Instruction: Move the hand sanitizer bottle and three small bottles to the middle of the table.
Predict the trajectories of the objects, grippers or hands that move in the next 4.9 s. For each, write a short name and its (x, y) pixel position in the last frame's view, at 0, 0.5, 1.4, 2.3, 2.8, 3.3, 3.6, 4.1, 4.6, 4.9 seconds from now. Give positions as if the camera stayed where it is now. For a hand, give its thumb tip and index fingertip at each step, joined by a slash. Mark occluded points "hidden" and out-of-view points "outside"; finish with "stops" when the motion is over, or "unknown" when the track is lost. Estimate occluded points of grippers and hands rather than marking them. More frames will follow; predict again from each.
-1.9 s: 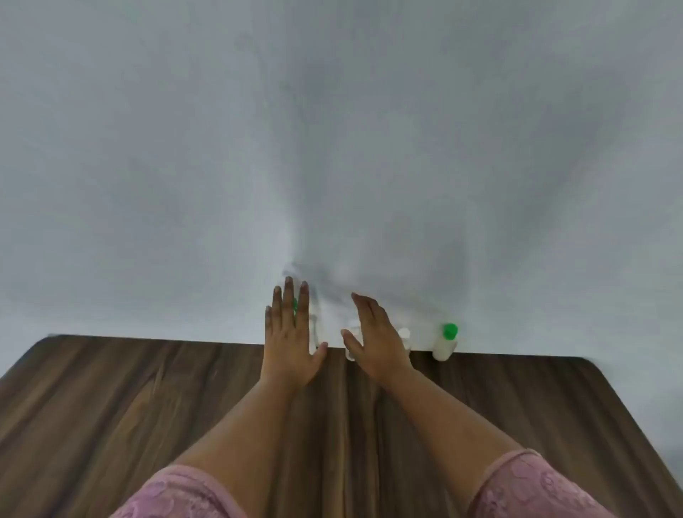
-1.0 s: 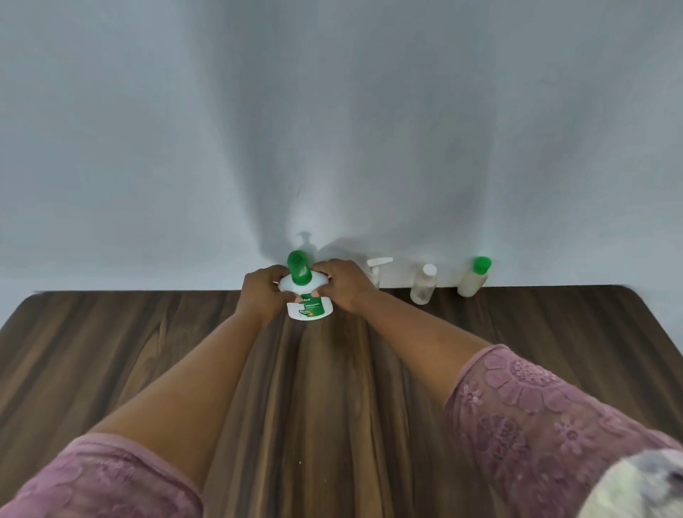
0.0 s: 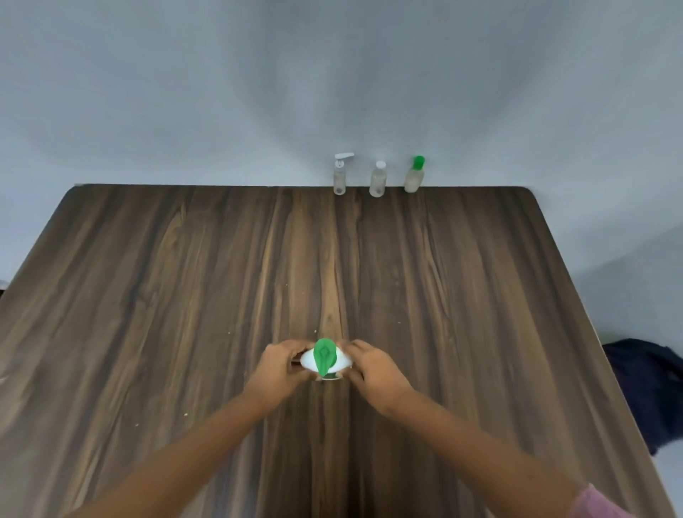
small clear bottle with white pump: (339, 177) (339, 177) (339, 177) (370, 278) (385, 378) stops
small clear bottle with white cap: (378, 181) (378, 181) (378, 181) (378, 181) (378, 181) (378, 181) (378, 181) (379, 179) (378, 204) (392, 267)
left hand: (321, 373)/(321, 352) (282, 369)/(303, 338) (331, 183)/(328, 172) (336, 290)/(357, 279) (336, 309)/(355, 300) (339, 302)/(357, 291) (344, 245)/(355, 228) (367, 195)/(368, 172) (355, 220)/(363, 204) (353, 252)/(360, 242)
right hand: (343, 367)/(336, 341) (379, 369)/(353, 339) (343, 188)/(351, 172) (366, 282)/(369, 272) (378, 386)/(380, 368) (408, 396)/(398, 349) (414, 287)/(416, 257) (372, 185)/(385, 169) (375, 209)/(380, 197) (391, 278)/(392, 256)

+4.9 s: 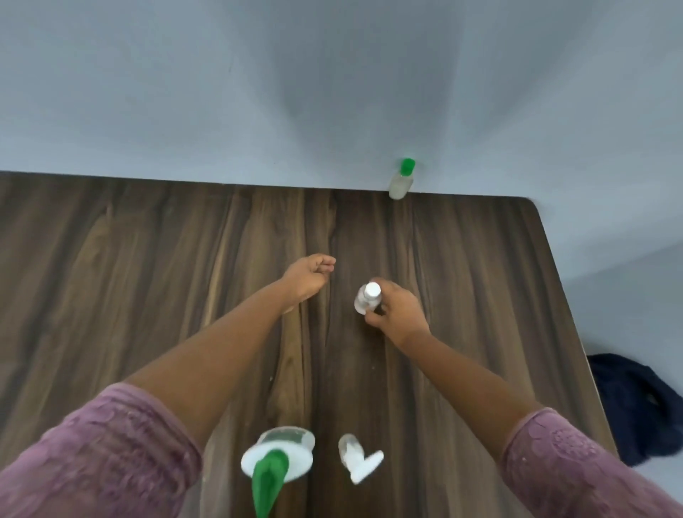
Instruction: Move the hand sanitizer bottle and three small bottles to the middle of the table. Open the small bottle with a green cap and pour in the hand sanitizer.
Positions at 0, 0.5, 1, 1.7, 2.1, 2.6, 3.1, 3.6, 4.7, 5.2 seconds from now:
small clear bottle with white cap: (368, 298) (399, 457) (403, 477) stops
small clear oval bottle (green-capped): (400, 185) (400, 185) (400, 185) (400, 185) (401, 185) (390, 215) (414, 359) (438, 504) outside outside
small green screw cap: (407, 167) (407, 167) (407, 167) (407, 167) (407, 168) (396, 200) (425, 353) (458, 512) outside outside
left hand: (321, 280)/(332, 265) (312, 329)/(327, 316) (310, 338)/(327, 322) (341, 245)/(352, 222) (377, 204)/(381, 175) (365, 242)/(369, 213) (365, 329)/(387, 314) (283, 381)/(300, 359) outside outside
right hand: (367, 313)/(370, 285) (401, 480)/(399, 440) (403, 492)/(409, 426) (408, 234)/(427, 211) (388, 189)/(411, 179) (386, 221)/(395, 210) (410, 369)/(413, 352) (426, 501)/(432, 512) outside/(334, 515) outside

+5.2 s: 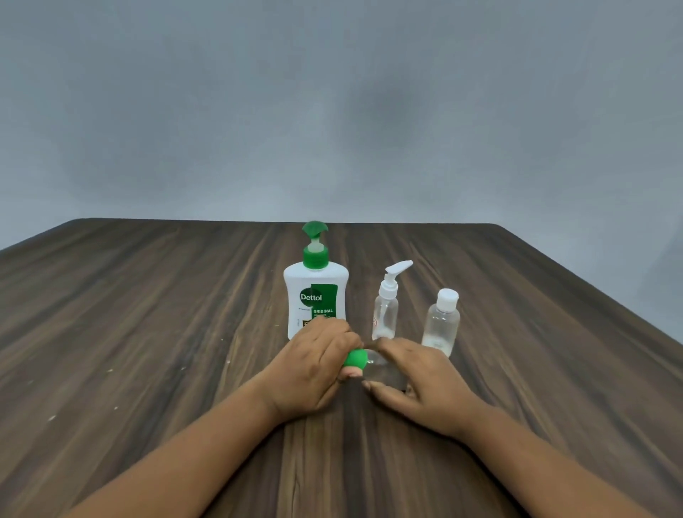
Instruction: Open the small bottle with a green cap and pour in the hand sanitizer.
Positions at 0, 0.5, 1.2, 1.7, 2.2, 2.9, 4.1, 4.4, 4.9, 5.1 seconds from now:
white Dettol pump bottle: (316, 292) (316, 292) (316, 292) (316, 292) (316, 292) (316, 292) (319, 311) stops
small clear oval bottle (green-capped): (388, 367) (387, 358) (388, 362) (384, 349) (399, 337) (386, 336) (374, 288) (372, 279) (371, 280) (376, 277)
small green screw cap: (356, 359) (338, 340) (343, 348) (341, 347) (251, 297) (253, 311) stops
left hand: (360, 350)/(358, 337) (353, 325)/(343, 340) (349, 341)/(336, 344) (352, 337)/(339, 338) (255, 305)/(247, 294) (337, 301)/(295, 229) (340, 291)/(305, 226) (337, 290)/(308, 229) (324, 276)/(306, 228) (318, 272)/(315, 233)
right hand: (365, 380)/(371, 362) (377, 357)/(376, 336) (371, 369)/(368, 341) (387, 354)/(374, 330) (383, 341)/(393, 334) (371, 348)/(388, 316) (370, 297)/(383, 271) (369, 285)/(406, 263) (377, 294)/(388, 269) (384, 291)/(401, 265)

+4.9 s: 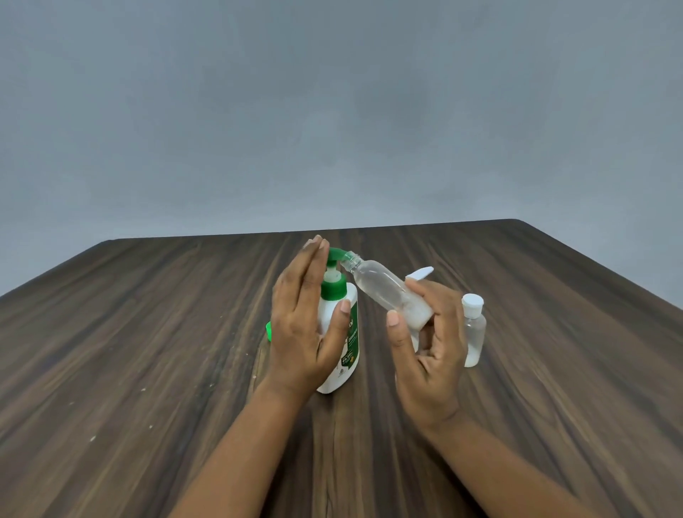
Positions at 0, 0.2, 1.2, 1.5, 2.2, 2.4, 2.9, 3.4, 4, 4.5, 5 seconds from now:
left hand: (343, 290)/(322, 243) (337, 287)/(331, 247) (338, 241)/(336, 242) (336, 247)/(336, 250) (339, 239)/(338, 252) (338, 253)/(339, 261) (339, 251)/(340, 257) (338, 240)/(338, 249) (342, 242)/(343, 251) (341, 247)/(342, 257) (337, 254)/(336, 265)
right hand: (398, 306)/(408, 280) (405, 303)/(421, 276) (405, 301)/(417, 276) (406, 300)/(417, 275) (406, 302)/(413, 277) (407, 309)/(410, 287) (407, 307)/(410, 287) (402, 305)/(405, 285) (401, 308)/(408, 286) (401, 311)/(408, 291) (400, 314)/(406, 293)

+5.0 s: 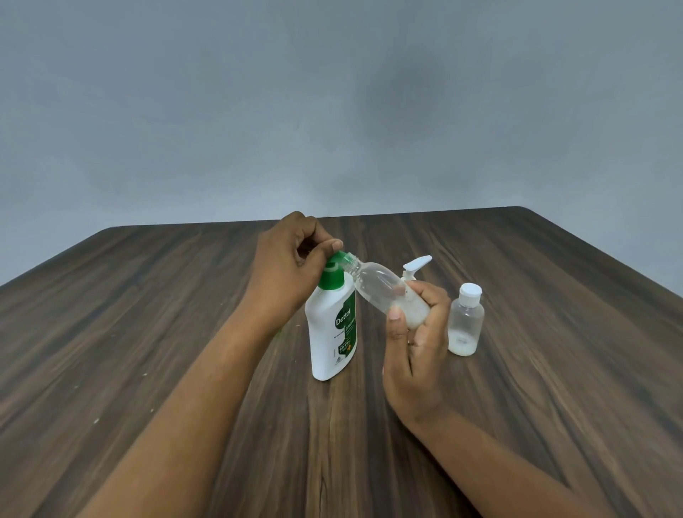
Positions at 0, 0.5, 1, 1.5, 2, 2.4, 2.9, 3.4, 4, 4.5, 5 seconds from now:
left hand: (335, 243)/(333, 254) (336, 233)/(332, 245) (336, 229)/(334, 241) (336, 234)/(334, 244) (334, 240)/(333, 249) (338, 236)/(338, 247) (335, 231)/(333, 241) (339, 229)/(335, 240) (338, 228)/(338, 239) (339, 230)/(337, 242) (334, 232)/(332, 245)

